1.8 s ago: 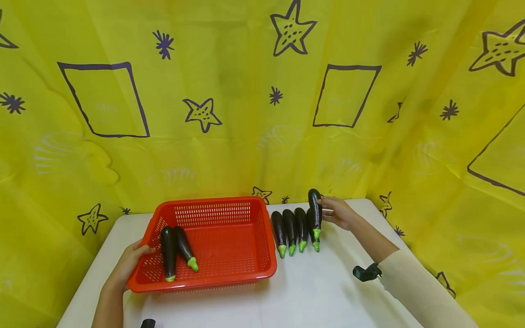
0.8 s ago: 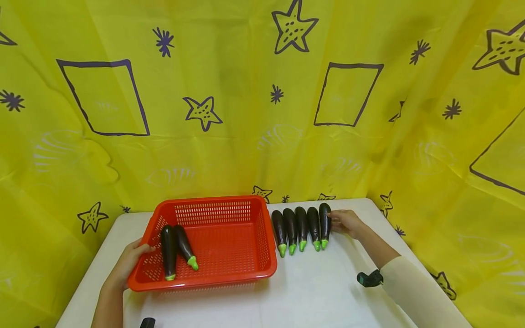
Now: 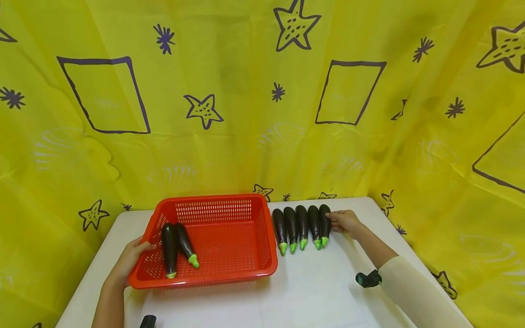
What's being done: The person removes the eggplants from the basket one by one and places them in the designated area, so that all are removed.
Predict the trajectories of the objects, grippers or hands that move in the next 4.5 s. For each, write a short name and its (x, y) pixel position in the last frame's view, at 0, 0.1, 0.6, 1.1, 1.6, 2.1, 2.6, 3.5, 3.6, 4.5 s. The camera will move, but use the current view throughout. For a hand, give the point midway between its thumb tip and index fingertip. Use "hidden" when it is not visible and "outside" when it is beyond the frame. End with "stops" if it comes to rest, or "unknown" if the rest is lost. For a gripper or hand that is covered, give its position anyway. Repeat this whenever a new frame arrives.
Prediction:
right hand: (333, 217) (332, 217) (336, 205) (317, 202) (280, 205) (243, 204) (218, 203) (193, 208) (190, 208) (180, 222)

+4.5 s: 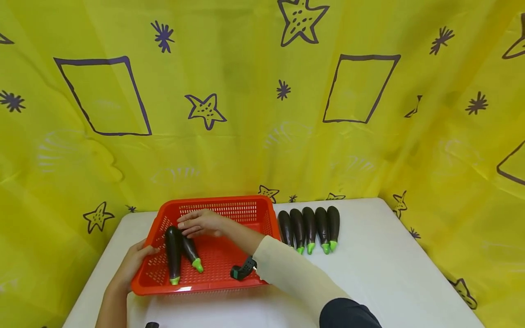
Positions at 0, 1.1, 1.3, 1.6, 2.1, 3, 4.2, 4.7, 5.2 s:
dark purple eggplant with green stem: (173, 253) (177, 251) (177, 252) (176, 252) (178, 244) (209, 239) (278, 225) (311, 223) (338, 218)
right hand: (183, 225) (181, 230) (180, 231) (181, 236) (181, 227) (211, 220) (282, 207) (317, 205) (345, 203)

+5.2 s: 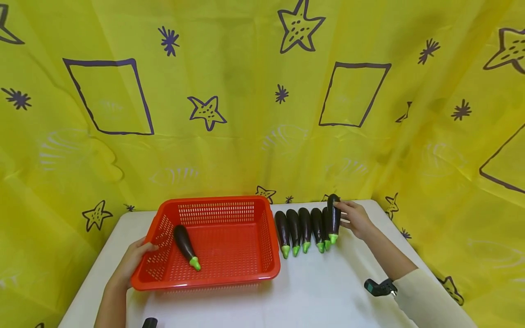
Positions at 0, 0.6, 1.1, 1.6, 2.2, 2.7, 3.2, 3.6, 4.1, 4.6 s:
dark purple eggplant with green stem: (333, 217) (342, 224) stops
right hand: (339, 204) (346, 212) (345, 215) (346, 213) (330, 200) (296, 197) (258, 198) (236, 201) (224, 204) (209, 209)

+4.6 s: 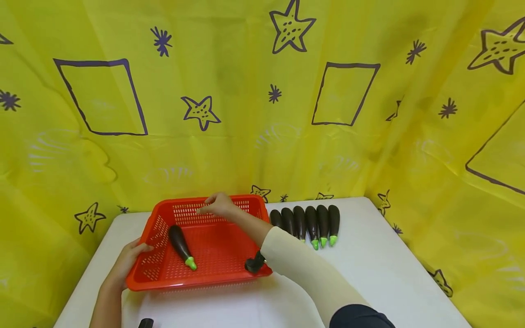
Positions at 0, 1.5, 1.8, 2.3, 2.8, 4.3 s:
dark purple eggplant with green stem: (180, 246) (179, 248) (177, 251) (184, 246) (189, 240) (241, 207)
right hand: (204, 209) (184, 239) (181, 240) (184, 237) (189, 231) (242, 199)

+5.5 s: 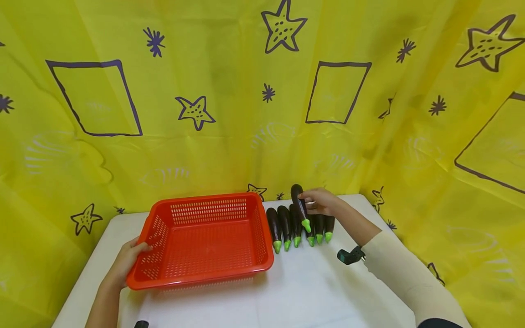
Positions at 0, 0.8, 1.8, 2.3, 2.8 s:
dark purple eggplant with green stem: (300, 206) (329, 209) (342, 222) stops
right hand: (302, 198) (334, 201) (349, 214) stops

